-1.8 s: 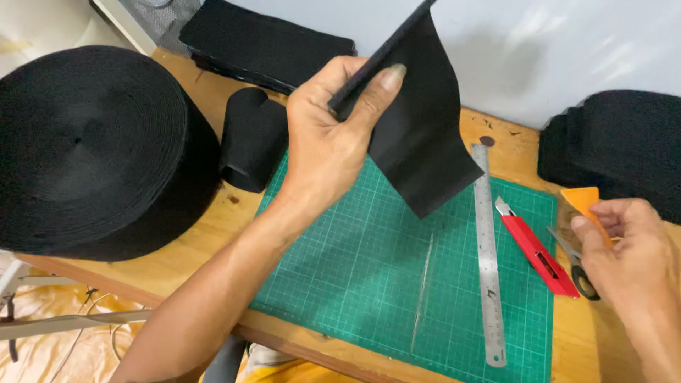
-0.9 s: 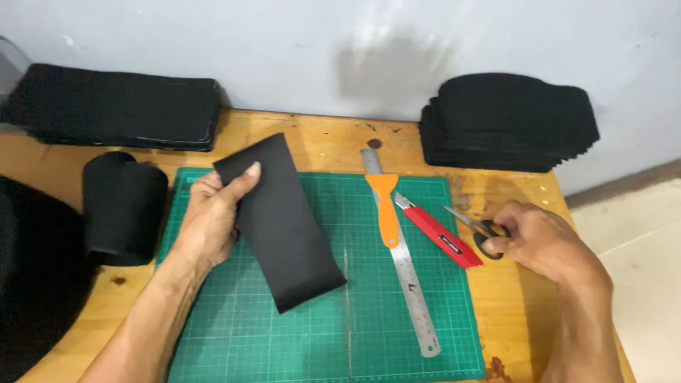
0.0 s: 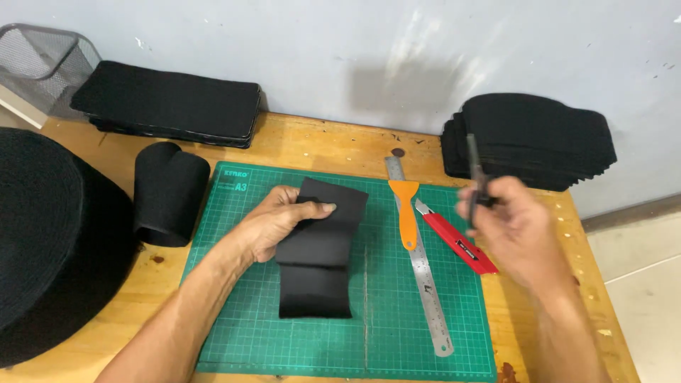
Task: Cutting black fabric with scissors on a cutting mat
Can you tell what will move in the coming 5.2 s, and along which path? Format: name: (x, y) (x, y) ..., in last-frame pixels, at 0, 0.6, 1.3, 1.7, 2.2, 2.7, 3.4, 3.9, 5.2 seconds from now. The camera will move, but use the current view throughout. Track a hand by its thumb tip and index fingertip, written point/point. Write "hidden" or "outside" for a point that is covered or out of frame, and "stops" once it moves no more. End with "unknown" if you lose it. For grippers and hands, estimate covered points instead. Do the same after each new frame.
black fabric strip: (319, 250) (335, 262) (304, 219) (287, 191) (280, 159) (280, 162) (284, 161) (287, 164) (301, 170)
black-handled scissors: (479, 183) (414, 185) (405, 199) (387, 202) (381, 211) (376, 209) (376, 211) (378, 209) (385, 205)
left hand: (335, 206)/(295, 213) (334, 237)/(336, 225) (391, 257)/(383, 247) (342, 188)/(346, 217) (356, 152)/(357, 163) (359, 157)/(359, 164) (360, 161)/(360, 169) (363, 165)/(362, 173) (373, 176)/(372, 185)
right hand: (470, 209)/(467, 199) (403, 208)/(417, 188) (378, 213)/(401, 203) (366, 218)/(374, 217) (377, 225)/(376, 244) (375, 227)/(371, 241) (372, 225)/(373, 244) (374, 226)/(375, 242) (380, 224)/(380, 239)

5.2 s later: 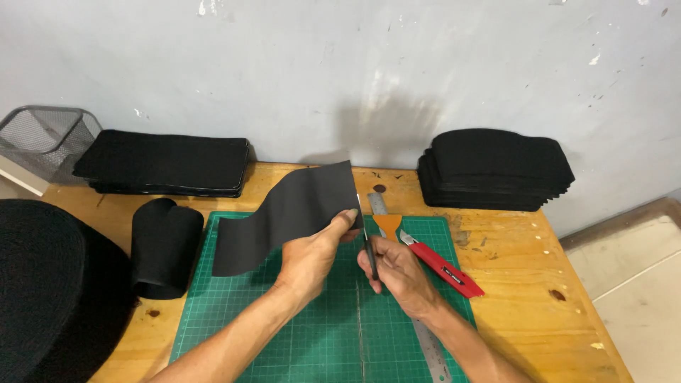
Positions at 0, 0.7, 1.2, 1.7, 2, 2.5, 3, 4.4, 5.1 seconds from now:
black fabric strip: (287, 213) (279, 214) (282, 213) (311, 230) (318, 232) (293, 287) (288, 276) (282, 261) (284, 265)
black-handled scissors: (367, 239) (366, 237) (368, 237) (400, 217) (413, 206) (366, 239) (361, 244) (356, 252) (358, 252)
left hand: (353, 213)/(355, 221) (351, 209)/(352, 222) (352, 209)/(353, 223) (385, 247)/(360, 240) (323, 192)/(343, 205) (334, 229)/(328, 232) (339, 220)/(320, 221) (326, 218)/(314, 199) (332, 222)/(321, 206)
right hand: (366, 257)/(367, 272) (363, 252)/(367, 271) (370, 256)/(366, 270) (383, 235)/(393, 228) (398, 228)/(406, 218) (355, 264)/(367, 250) (352, 267)/(365, 256) (359, 270)/(365, 285) (361, 271)/(365, 286)

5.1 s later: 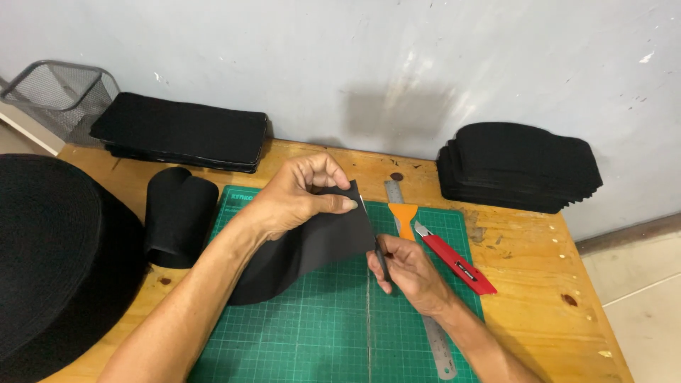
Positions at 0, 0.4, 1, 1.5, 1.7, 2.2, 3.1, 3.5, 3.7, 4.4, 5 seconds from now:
black fabric strip: (301, 247) (305, 248) (309, 255) stops
black-handled scissors: (376, 239) (376, 238) (378, 236) (378, 235) (378, 235) (378, 234) (378, 235) (377, 234) (379, 236) (377, 235) (391, 221)
left hand: (353, 207)/(343, 190) (353, 200)/(347, 191) (362, 212)/(355, 204) (362, 212)/(355, 203) (360, 212)/(355, 204) (362, 213)/(356, 204) (362, 213)/(356, 205) (361, 216)/(356, 208) (361, 214)/(356, 206) (362, 216)/(356, 208) (361, 219)/(366, 204)
right hand: (377, 259)/(380, 274) (378, 262)/(381, 273) (378, 255)/(374, 267) (379, 259)/(376, 269) (374, 251)/(378, 269) (374, 250)/(379, 268) (377, 252)/(377, 271) (376, 249)/(381, 270) (377, 255)/(377, 270) (374, 253)/(377, 270) (376, 239)/(384, 240)

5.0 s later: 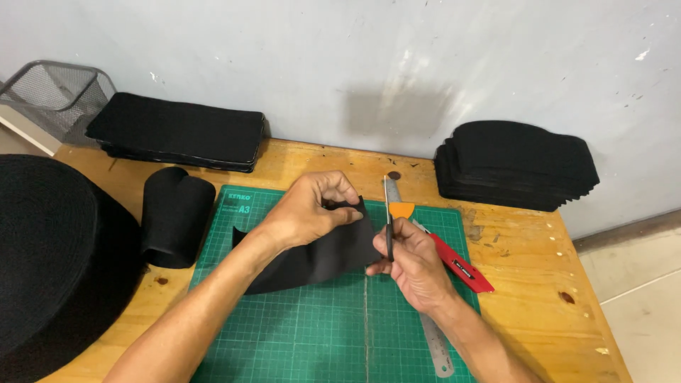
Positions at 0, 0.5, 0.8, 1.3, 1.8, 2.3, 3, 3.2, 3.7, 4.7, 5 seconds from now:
black fabric strip: (309, 259) (315, 277) (325, 255) (348, 226) (360, 194) (334, 171) (335, 164) (330, 157) (340, 164) (351, 173) (353, 177)
black-handled scissors: (388, 220) (382, 225) (393, 218) (403, 213) (404, 211) (393, 222) (388, 228) (387, 228) (391, 228) stops
left hand: (358, 218)/(363, 203) (370, 258)/(368, 227) (343, 230)/(350, 215) (341, 206)/(323, 193) (369, 212)/(317, 169) (362, 195)/(346, 156) (359, 196)/(348, 146) (359, 197)/(348, 148) (365, 204)/(355, 155) (374, 220)/(369, 169) (374, 220)/(368, 168)
right hand: (373, 238)/(381, 239) (374, 246)/(387, 234) (380, 239)/(393, 227) (385, 228)/(396, 224) (388, 228)/(400, 224) (386, 237)/(384, 244) (384, 250)/(384, 259) (380, 248)/(384, 259) (383, 249)/(386, 259) (386, 244)/(387, 255) (387, 237)/(388, 252)

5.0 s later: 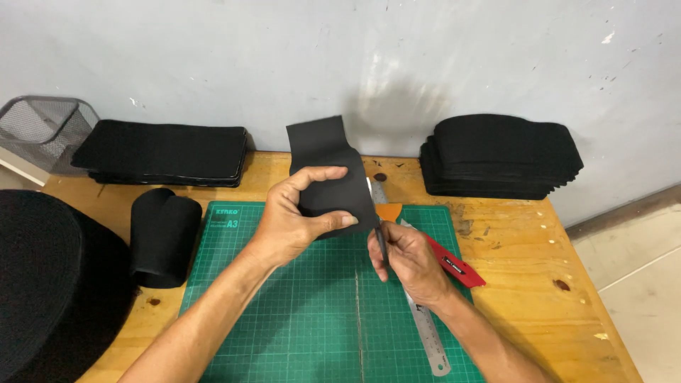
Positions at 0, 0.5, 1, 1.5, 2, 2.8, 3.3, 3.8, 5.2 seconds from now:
black fabric strip: (330, 183) (341, 195) (307, 173) (317, 182) (319, 178) (329, 185) (331, 185) (330, 195) (347, 219)
black-handled scissors: (379, 227) (392, 221) (383, 224) (379, 234) (379, 235) (378, 230) (378, 229) (379, 231) (380, 224)
left hand: (354, 223)/(344, 173) (353, 211)/(342, 172) (326, 188)/(311, 167) (334, 199)/(319, 172) (336, 206)/(326, 170) (341, 205)/(329, 156) (342, 207)/(331, 157) (345, 202)/(340, 189) (349, 205)/(342, 180)
right hand: (370, 238)/(374, 254) (372, 244)/(387, 229) (376, 246)/(372, 247) (375, 256)/(382, 264) (376, 256)/(384, 264) (377, 250)/(374, 262) (387, 259)/(377, 264) (374, 254)/(382, 264) (368, 253)/(380, 241)

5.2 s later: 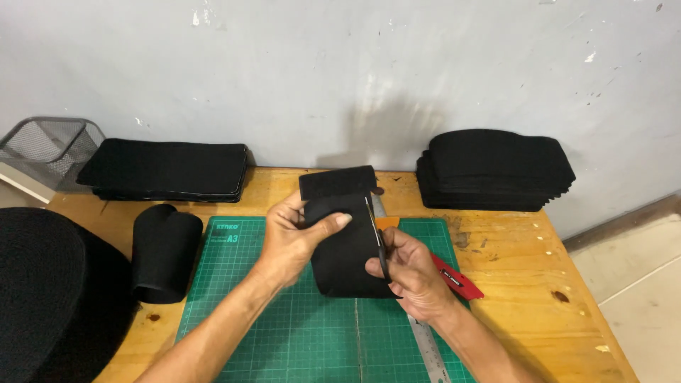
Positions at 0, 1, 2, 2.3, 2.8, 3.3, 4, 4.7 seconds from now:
black fabric strip: (345, 232) (331, 230) (337, 235) (343, 239) (345, 243) (344, 245) (329, 256) (340, 264)
black-handled scissors: (378, 236) (374, 251) (376, 240) (377, 227) (379, 231) (382, 235) (374, 246) (375, 252)
left hand: (347, 218)/(340, 194) (341, 216)/(328, 179) (349, 224)/(338, 187) (353, 231)/(344, 192) (357, 236)/(349, 197) (359, 236)/(346, 196) (341, 213)/(330, 190) (346, 219)/(336, 196)
right hand: (366, 265)/(378, 254) (370, 263)/(369, 276) (372, 261)/(353, 252) (378, 259)/(373, 270) (374, 255)/(369, 266) (372, 257)/(378, 256) (367, 261)/(378, 271) (369, 258)/(367, 272)

